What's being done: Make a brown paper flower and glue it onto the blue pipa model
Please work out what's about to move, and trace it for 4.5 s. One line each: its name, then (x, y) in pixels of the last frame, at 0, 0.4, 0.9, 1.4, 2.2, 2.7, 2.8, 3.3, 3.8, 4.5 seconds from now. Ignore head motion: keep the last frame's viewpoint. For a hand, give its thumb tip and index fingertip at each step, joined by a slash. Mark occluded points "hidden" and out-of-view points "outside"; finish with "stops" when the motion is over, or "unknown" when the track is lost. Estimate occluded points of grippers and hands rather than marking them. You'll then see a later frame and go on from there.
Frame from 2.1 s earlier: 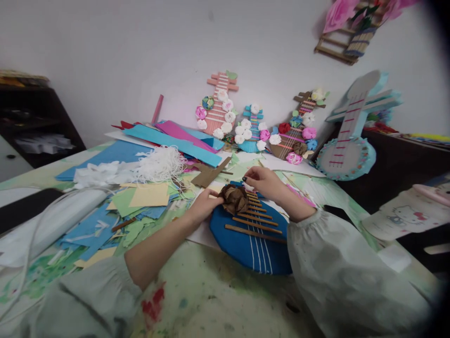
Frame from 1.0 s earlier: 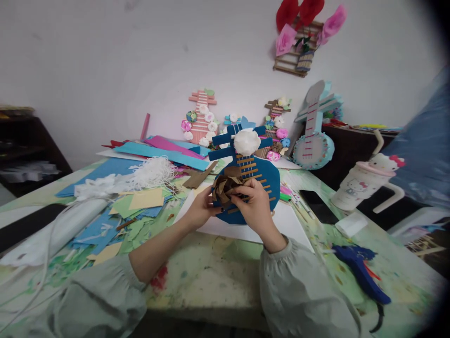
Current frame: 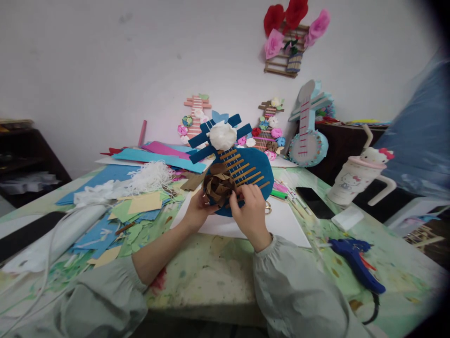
right hand: (235, 193)/(235, 200) (229, 196)/(225, 202) (239, 187)/(237, 192) (242, 188)/(239, 189) (236, 189)/(235, 183) (239, 192)/(234, 188) (239, 191)/(233, 189) (241, 188)/(241, 179) (228, 198)/(234, 182) (227, 194)/(226, 197)

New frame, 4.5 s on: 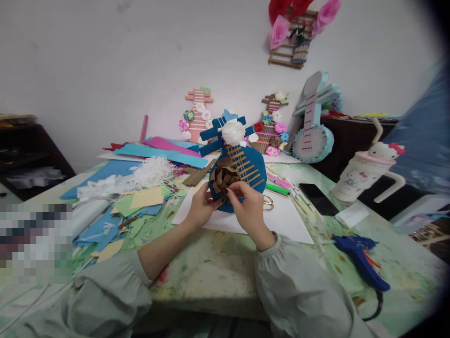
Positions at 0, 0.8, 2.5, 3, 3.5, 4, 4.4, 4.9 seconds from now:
blue pipa model: (238, 166) (245, 185) (253, 205) stops
brown paper flower: (225, 179) (226, 180) (234, 198) stops
blue hot glue gun: (360, 258) (360, 258) hidden (269, 171) (275, 182) (275, 196) (269, 205) (264, 208)
left hand: (226, 199)/(220, 185) (226, 203)/(223, 185) (230, 199)/(234, 193) (221, 185)/(224, 188) (221, 186)/(221, 185) (231, 196)/(230, 198) (228, 191)/(227, 193) (229, 192)/(227, 196)
right hand: (229, 189)/(228, 192) (262, 175)/(260, 176) unknown

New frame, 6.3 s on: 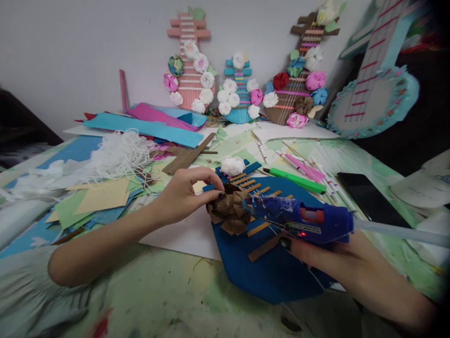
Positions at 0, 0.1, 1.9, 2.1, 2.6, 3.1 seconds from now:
blue hot glue gun: (304, 220) (305, 219) (321, 208) stops
left hand: (219, 191)/(221, 193) (219, 191)/(221, 193) (224, 197)/(230, 195) (223, 193)/(228, 192) (222, 209)/(232, 210) (223, 209)/(230, 190)
right hand: (287, 238)/(287, 247) (287, 239)/(288, 248) (292, 227)/(293, 231) (290, 230)/(296, 236) (290, 230)/(297, 238) (291, 228)/(289, 225)

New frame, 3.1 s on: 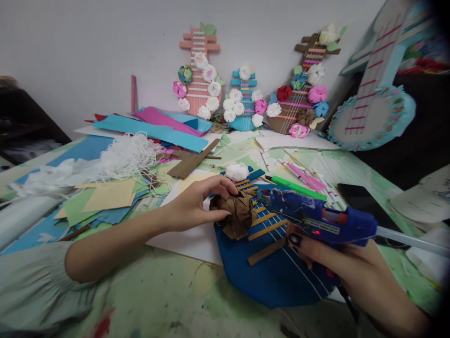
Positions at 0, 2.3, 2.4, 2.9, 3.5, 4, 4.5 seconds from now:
blue hot glue gun: (321, 217) hidden hidden (271, 271) (277, 274) (287, 276) (292, 276)
left hand: (227, 214)/(234, 196) (255, 209)/(268, 198) (256, 208)/(271, 198) (257, 209)/(271, 199) (251, 203)/(265, 195) (237, 195)/(253, 189) (239, 199)/(255, 192)

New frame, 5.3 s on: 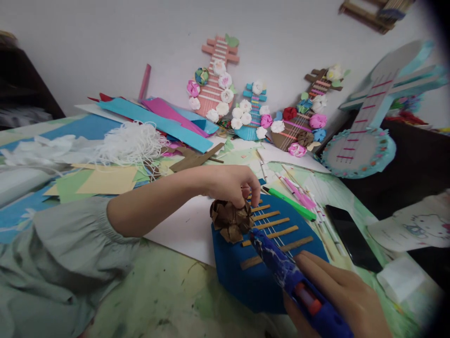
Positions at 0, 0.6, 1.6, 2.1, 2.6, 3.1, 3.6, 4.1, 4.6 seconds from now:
blue pipa model: (261, 233) (261, 233) (261, 233) (261, 233) (260, 236) (265, 245) (266, 252) (260, 247) (256, 245)
brown paper flower: (231, 217) (232, 215) (231, 217) (232, 216) (236, 219) (244, 241) (248, 258) (240, 262) (238, 265)
blue hot glue gun: (298, 285) (353, 271) (341, 248) (335, 237) (322, 223) (320, 220) (316, 228) (317, 241) (313, 249)
left hand: (239, 205)/(254, 207) (237, 206)/(252, 201) (239, 216)/(259, 208) (237, 186)/(243, 186) (247, 154)/(242, 163) (239, 213)/(247, 208) (252, 226)/(257, 233) (248, 227)/(255, 240) (251, 228)/(254, 240)
right hand: (293, 281)/(297, 295) (313, 264)/(319, 251) unknown

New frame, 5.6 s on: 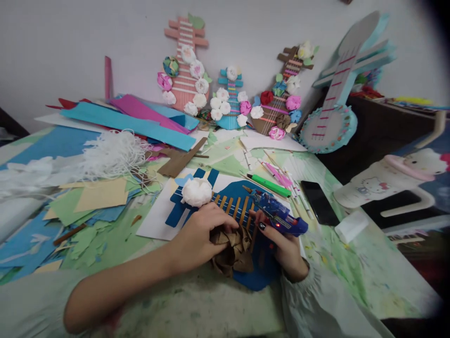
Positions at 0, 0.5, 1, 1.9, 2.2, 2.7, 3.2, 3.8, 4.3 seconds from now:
blue pipa model: (233, 218) (237, 229) stops
brown paper flower: (231, 249) (238, 263) (230, 263) (234, 265) (235, 264) (237, 265) (238, 266) (235, 264) (235, 261)
blue hot glue gun: (277, 215) (310, 251) (275, 277) (281, 290) (287, 299) (333, 320) (357, 300) (274, 247) (273, 253)
left hand: (224, 235)/(236, 232) (228, 254)/(235, 256) (233, 284)/(230, 282) (236, 290)/(229, 286) (236, 291)/(229, 287) (233, 278)/(231, 279) (229, 257)/(234, 263) (229, 250)/(232, 256) (231, 249)/(233, 254)
right hand: (259, 225)/(256, 213) (286, 269)/(283, 243) (272, 295)/(278, 305) (284, 316)/(279, 329) (288, 325)/(277, 326) (297, 326)/(290, 312) (311, 303)/(303, 283) (254, 258)/(248, 236) (252, 264)/(245, 241)

